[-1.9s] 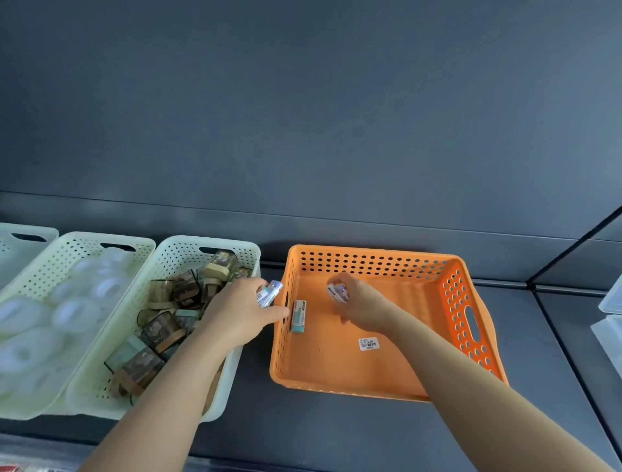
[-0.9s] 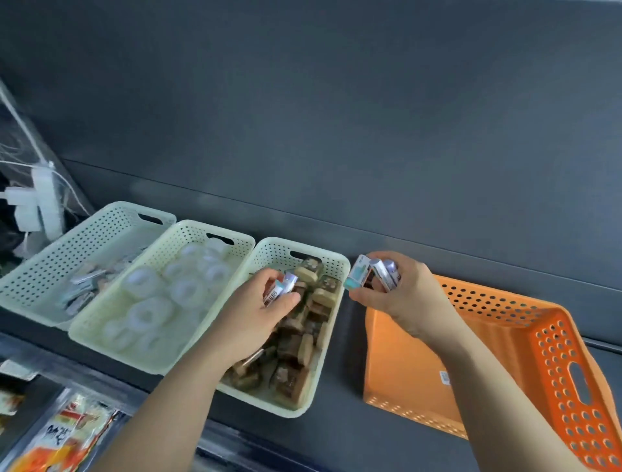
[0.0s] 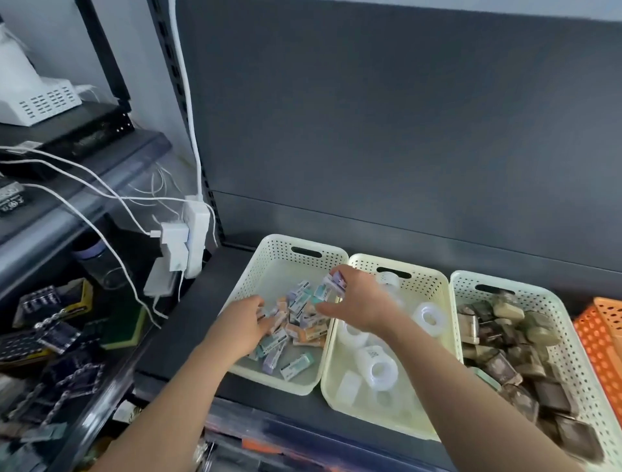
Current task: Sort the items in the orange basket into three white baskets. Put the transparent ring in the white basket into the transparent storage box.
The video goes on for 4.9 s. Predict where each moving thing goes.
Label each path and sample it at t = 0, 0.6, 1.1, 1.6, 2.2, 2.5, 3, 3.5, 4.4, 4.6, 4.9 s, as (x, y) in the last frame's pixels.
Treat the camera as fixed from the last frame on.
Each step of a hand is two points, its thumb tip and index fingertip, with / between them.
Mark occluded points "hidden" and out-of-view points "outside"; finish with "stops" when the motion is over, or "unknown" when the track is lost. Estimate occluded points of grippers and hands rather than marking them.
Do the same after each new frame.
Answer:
cream perforated basket: (394, 343) (394, 343) (394, 343) (388, 348) (383, 403) (384, 403) (483, 421) outside hidden hidden hidden
left hand: (277, 314)/(267, 304) (254, 312)/(255, 309) (335, 366)/(337, 335) (331, 407)/(331, 402) (323, 418)/(315, 402) (338, 408)/(316, 417) (413, 418)/(370, 428) outside unknown
right hand: (316, 304)/(333, 288) (302, 305)/(308, 277) (402, 387)/(404, 345) (449, 441)/(435, 443) outside/(471, 463) (469, 469)/outside outside unknown

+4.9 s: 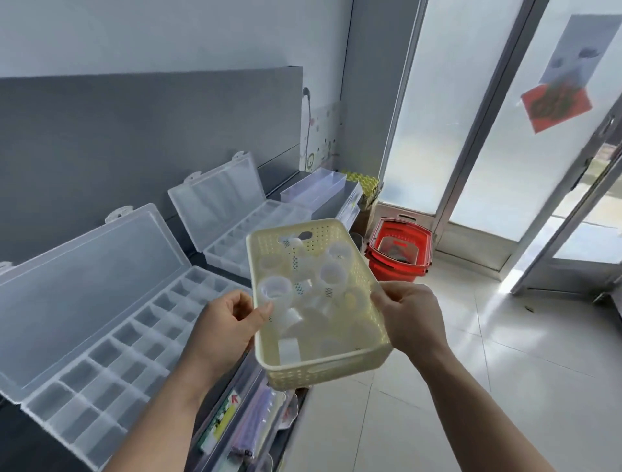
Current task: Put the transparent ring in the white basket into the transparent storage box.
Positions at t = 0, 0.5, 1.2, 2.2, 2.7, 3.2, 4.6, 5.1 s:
cream perforated basket: (315, 302) (302, 227) (267, 220) stops
transparent tape ring: hidden hidden hidden (285, 208) (285, 208) (281, 203) (296, 181) (284, 193)
left hand: (272, 300)/(259, 318) (272, 231)/(268, 237) (238, 218)/(231, 221) (243, 217)/(239, 218) (279, 211)/(255, 204) (273, 209)/(253, 205) (292, 195)/(279, 191) (291, 197)/(278, 195)
right hand: (375, 287)/(371, 298) (337, 214)/(337, 226) (295, 211)/(305, 220) (285, 191)/(293, 195) (286, 195)/(276, 189) (279, 201)/(277, 205) (295, 176)/(292, 178) (281, 188)/(279, 191)

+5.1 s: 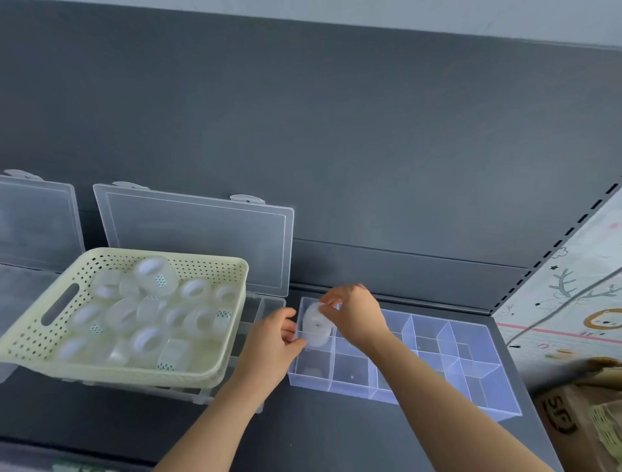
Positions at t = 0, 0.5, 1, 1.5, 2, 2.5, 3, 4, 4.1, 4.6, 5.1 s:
transparent tape ring: (155, 274) (155, 274) (153, 271) (76, 269) (108, 276) (145, 283) (316, 304) (303, 308) (303, 306) (321, 301) (391, 325)
transparent tape ring: hidden (128, 314) (128, 314) (128, 314) (123, 312) (171, 274) (340, 301) (354, 340) (354, 340) (354, 340) hidden
transparent tape ring: hidden hidden hidden hidden (146, 300) (246, 284) (398, 311) (360, 319) (357, 322) (352, 329) (352, 329)
left hand: (304, 336)/(294, 308) (296, 301)/(291, 279) (160, 275)/(140, 257) (72, 252)/(98, 259) (129, 308)/(124, 306) (163, 287)/(176, 272) (335, 311)/(333, 305) (306, 304)/(315, 289) (308, 303)/(313, 296) (331, 311)/(324, 280) (410, 345)/(399, 313)
right hand: (323, 303)/(321, 304) (325, 293)/(322, 286) (202, 292)/(206, 274) (131, 307)/(150, 282) (157, 298)/(154, 279) (267, 300)/(256, 267) (404, 316)/(404, 299) (371, 312)/(371, 318) (365, 313)/(364, 314) (414, 312)/(415, 298) (434, 328)/(430, 309)

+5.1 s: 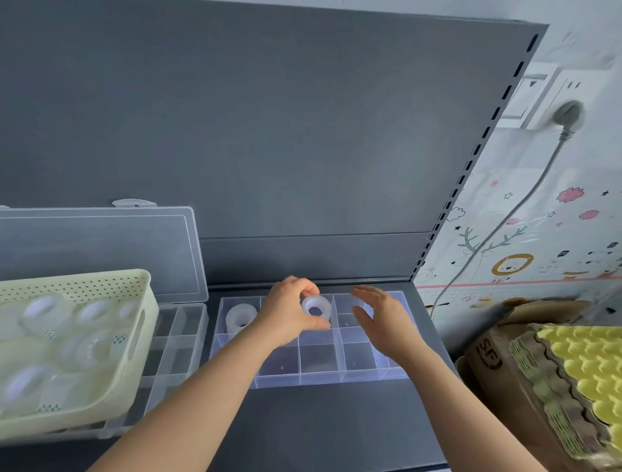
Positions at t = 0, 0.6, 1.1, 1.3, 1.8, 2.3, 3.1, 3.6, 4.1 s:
transparent tape ring: (316, 308) (314, 327) (314, 327) (314, 327) (314, 327) (314, 327) (314, 327) (314, 327) hidden
transparent tape ring: hidden outside outside outside outside outside (44, 302) (234, 313) (302, 299)
transparent tape ring: (46, 313) (46, 313) (46, 313) (46, 313) (46, 313) (19, 323) (128, 283) (264, 301) (332, 290)
transparent tape ring: hidden hidden hidden hidden hidden (52, 337) (208, 290) (312, 311) hidden
left hand: (331, 324)/(320, 296) (254, 304)/(248, 290) (9, 348)/(11, 327) (22, 327)/(19, 293) outside (1, 340)/(25, 300) (120, 306)/(125, 257) (269, 317)/(260, 282) (336, 309)/(327, 273)
right hand: (355, 303)/(351, 285) (305, 301)/(302, 282) (101, 325)/(102, 297) (69, 342)/(76, 310) (84, 348)/(83, 330) (65, 319)/(72, 311) (237, 279)/(232, 277) (330, 304)/(341, 306) (345, 283)/(336, 290)

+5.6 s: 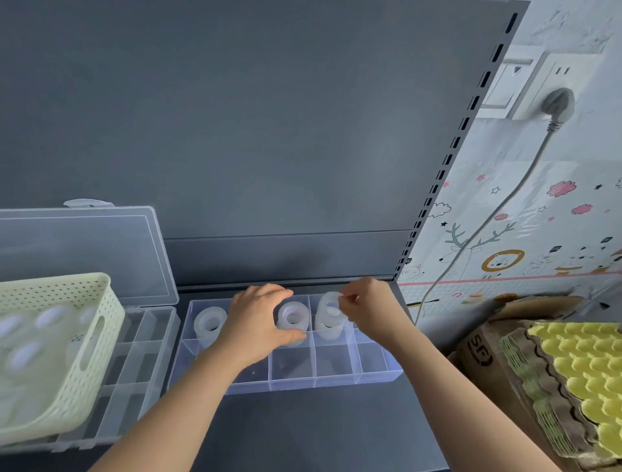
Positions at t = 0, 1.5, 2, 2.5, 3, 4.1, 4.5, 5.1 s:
transparent tape ring: hidden (4, 393) outside (4, 370) hidden hidden hidden (305, 305)
transparent tape ring: hidden outside outside (4, 330) (28, 325) (371, 311) (364, 317) (364, 320)
transparent tape ring: hidden hidden hidden (21, 364) (88, 326) (415, 295) (409, 295) (363, 302)
left hand: (310, 333)/(294, 286) outside outside (8, 337)/outside outside (363, 295)/(353, 300) (361, 299)/(350, 298) (328, 320)/(320, 293)
right hand: (351, 301)/(363, 310) (19, 338)/(23, 320) outside/(7, 390) (1, 364)/outside (90, 321)/(79, 300) (422, 289)/(415, 281) (414, 283)/(405, 277) (375, 291)/(377, 300)

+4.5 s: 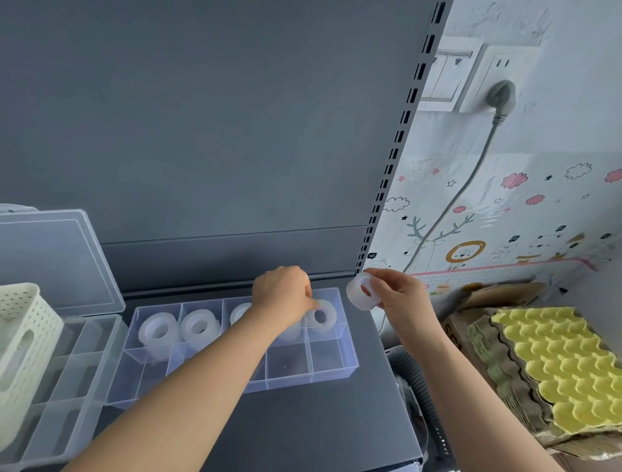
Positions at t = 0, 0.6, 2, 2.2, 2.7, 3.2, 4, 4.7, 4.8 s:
transparent tape ring: hidden (259, 306) (156, 377) stops
transparent tape ring: (363, 291) (321, 300) (327, 308) (327, 308) (327, 308) (327, 308) (327, 308) (327, 308) hidden
left hand: (317, 297)/(307, 297) (276, 321)/(272, 293) (97, 362)/(78, 326) outside outside outside outside outside outside
right hand: (367, 279)/(358, 274) (331, 289)/(333, 298) (175, 346)/(172, 321) (89, 340)/(85, 311) outside outside outside outside outside

